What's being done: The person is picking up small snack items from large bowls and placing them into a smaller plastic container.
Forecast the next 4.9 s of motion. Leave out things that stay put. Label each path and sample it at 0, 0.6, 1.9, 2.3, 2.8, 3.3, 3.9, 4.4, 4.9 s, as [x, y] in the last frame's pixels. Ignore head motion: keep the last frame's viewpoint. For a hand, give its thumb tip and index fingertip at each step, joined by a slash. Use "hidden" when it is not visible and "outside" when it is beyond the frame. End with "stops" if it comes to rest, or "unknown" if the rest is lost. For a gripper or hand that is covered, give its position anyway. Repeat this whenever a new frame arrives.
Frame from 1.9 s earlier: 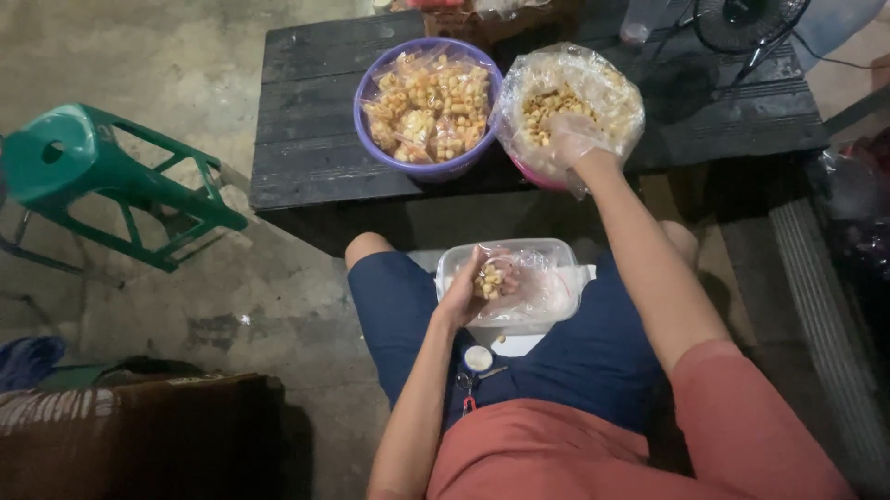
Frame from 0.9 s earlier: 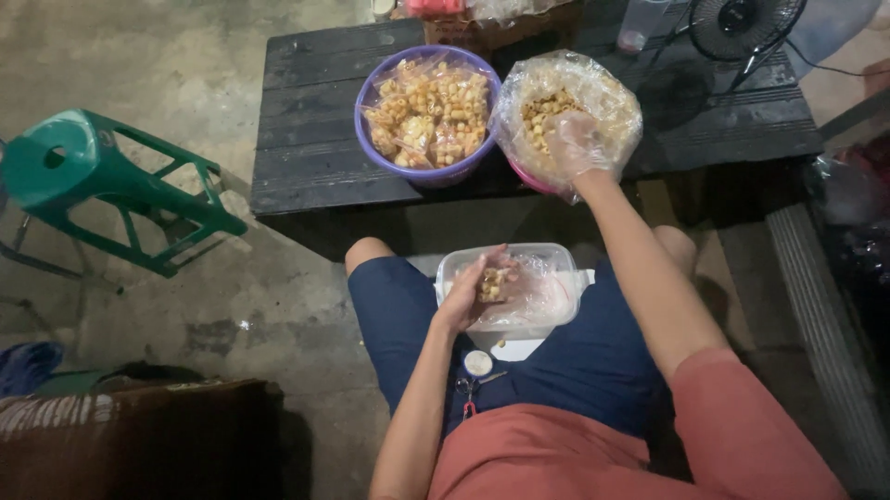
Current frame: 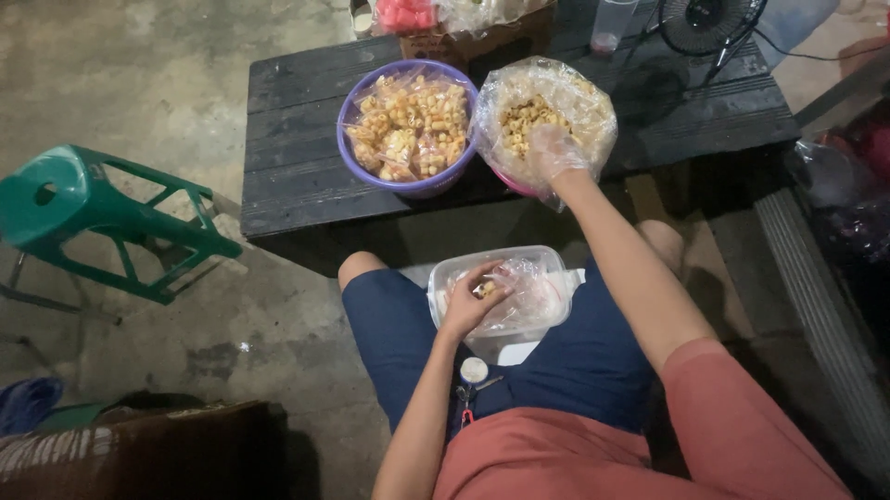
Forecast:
small clear plastic bag of snacks: [485, 287] [482, 287] [484, 283] [483, 278] [483, 278] [497, 301] [499, 298] [529, 325] [515, 321]
left hand: [513, 294]/[501, 260] [510, 288]/[495, 258] [508, 291]/[495, 259] [500, 284]/[485, 260] [503, 286]/[488, 261] [492, 265]/[500, 284] [504, 276]/[506, 277] [531, 300]/[537, 305] [518, 295]/[530, 307]
right hand: [523, 145]/[533, 136] [524, 138]/[541, 137] [499, 273]/[498, 267] [495, 258]/[509, 256] [503, 274]/[504, 267] [514, 280]/[513, 275] [495, 290]/[500, 281] [531, 311]/[527, 294] [521, 310]/[526, 303]

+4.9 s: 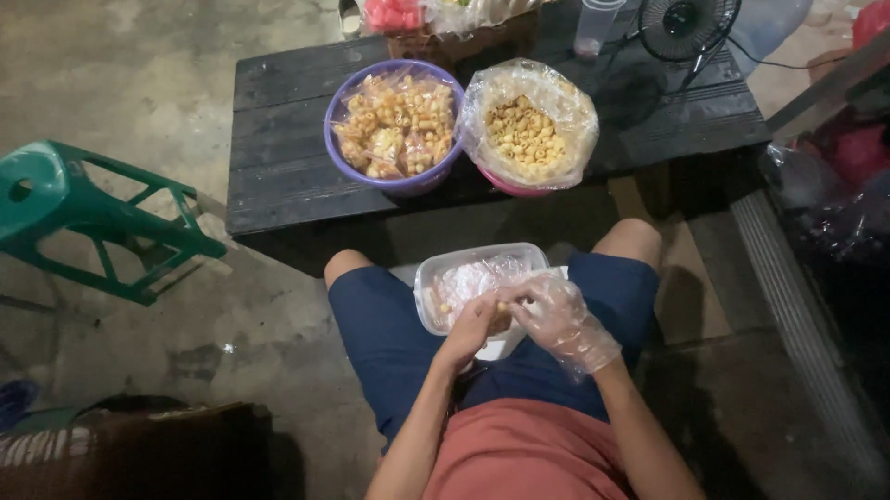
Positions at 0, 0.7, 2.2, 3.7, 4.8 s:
small clear plastic bag of snacks: [499, 315] [481, 292] [476, 292] [468, 286] [474, 272]
left hand: [502, 291]/[514, 303] [495, 288]/[487, 271] [504, 291]/[491, 266] [492, 286]/[475, 264] [477, 275]/[465, 260]
right hand: [504, 303]/[508, 296] [520, 148]/[520, 138] [509, 141]/[518, 142] [490, 276]/[482, 263] [498, 264]/[500, 260]

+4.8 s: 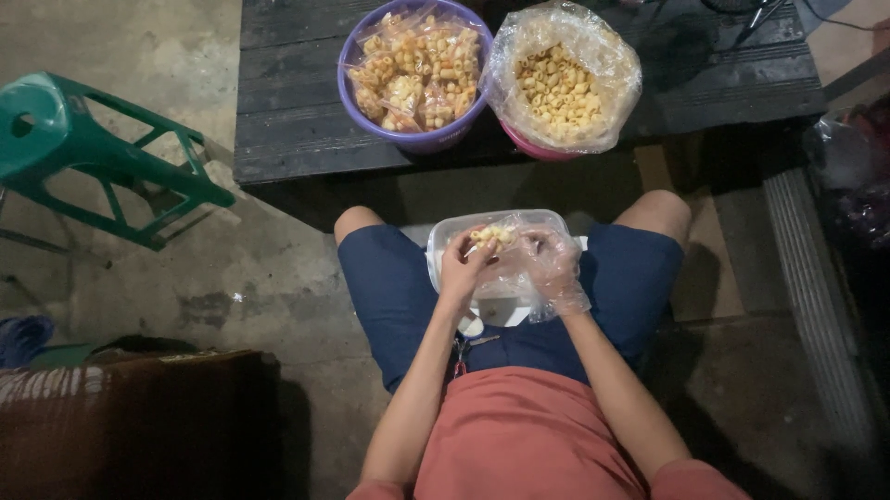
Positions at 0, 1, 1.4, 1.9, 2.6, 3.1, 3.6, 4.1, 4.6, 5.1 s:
small clear plastic bag of snacks: [491, 239] [500, 275] [493, 265] [490, 264] [490, 265] [491, 261] [492, 258] [503, 245] [492, 241] [499, 273]
left hand: [495, 242]/[481, 225] [490, 245]/[515, 263] [471, 235]/[507, 235] [474, 239]/[499, 237] [477, 239]/[497, 235] [490, 238]/[501, 235] [510, 251]/[506, 237] [489, 242]/[486, 227] [500, 250]/[489, 228] [488, 247]/[503, 250]
right hand: [517, 232]/[519, 227] [539, 259]/[536, 267] [545, 123]/[551, 131] [525, 95]/[525, 82] [526, 93]/[534, 82] [515, 230]/[525, 226] [512, 251]/[509, 245] [511, 245]/[531, 241] [516, 250]/[529, 241] [511, 261]/[517, 259]

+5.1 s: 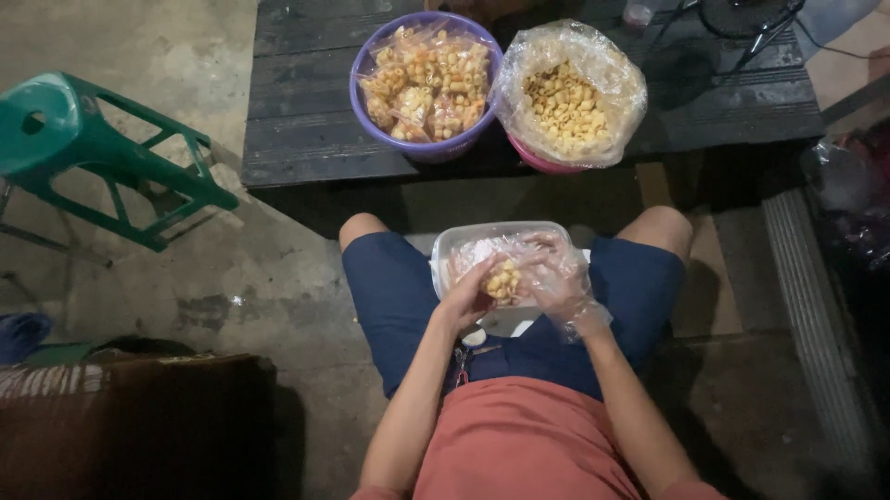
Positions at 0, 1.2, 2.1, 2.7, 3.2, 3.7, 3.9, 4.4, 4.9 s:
small clear plastic bag of snacks: [503, 282] [489, 267] [488, 265] [492, 261] stops
left hand: [493, 256]/[507, 259] [467, 244]/[497, 240] [486, 246]/[495, 235] [516, 271]/[499, 237] [514, 269]/[497, 241] [515, 273]/[500, 239] [517, 271]/[499, 235] [514, 273]/[500, 245] [506, 261]/[500, 242]
right hand: [517, 270]/[522, 268] [554, 111]/[553, 112] [546, 169]/[548, 154] [514, 255]/[522, 247] [517, 262]/[518, 250] [496, 259]/[499, 255] [507, 255]/[515, 250] [510, 248]/[517, 241] [504, 249]/[508, 247]

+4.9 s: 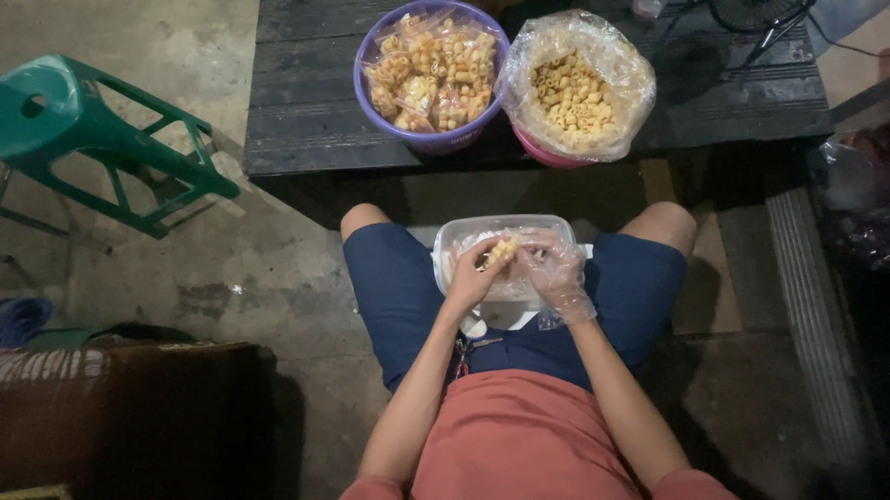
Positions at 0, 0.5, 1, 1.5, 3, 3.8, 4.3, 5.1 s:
small clear plastic bag of snacks: [501, 253] [498, 258] [499, 261] [494, 258] [418, 92] [409, 92] stops
left hand: [512, 256]/[505, 237] [520, 257]/[513, 242] [513, 255]/[509, 245] [509, 256]/[502, 247] [457, 131]/[450, 94] [491, 273]/[481, 242] [507, 254]/[485, 225] [489, 240]/[496, 231]
right hand: [511, 244]/[515, 242] [515, 253]/[515, 250] [512, 251]/[515, 247] [513, 248]/[518, 240] [524, 246]/[526, 239] [501, 246]/[507, 237] [507, 242]/[513, 222] [494, 273]/[496, 238]

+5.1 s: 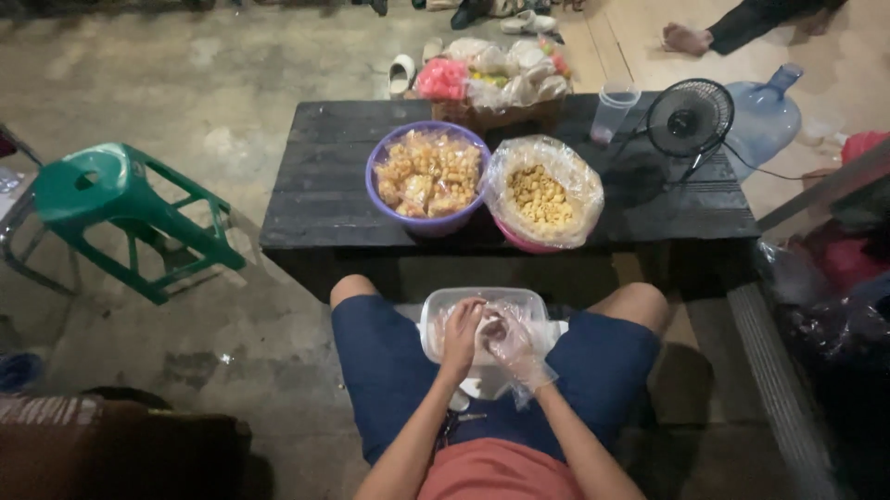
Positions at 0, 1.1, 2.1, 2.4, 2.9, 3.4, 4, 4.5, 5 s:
small empty clear plastic bag: [487, 319] [492, 269] [472, 272] [468, 271] [466, 258] [464, 277] [454, 265] stops
left hand: [478, 305]/[484, 298] [494, 248]/[500, 278] [473, 259]/[483, 276] [467, 264]/[477, 261] [462, 255]/[465, 253] [459, 254]/[486, 257] [442, 230]/[480, 251] stops
right hand: [483, 341]/[485, 309] [495, 264]/[498, 259] [475, 250]/[474, 243] [464, 261]/[467, 260] [469, 256]/[478, 254] [481, 283]/[482, 279] [519, 216]/[524, 209] [517, 218]/[520, 215] [547, 244]/[549, 239]

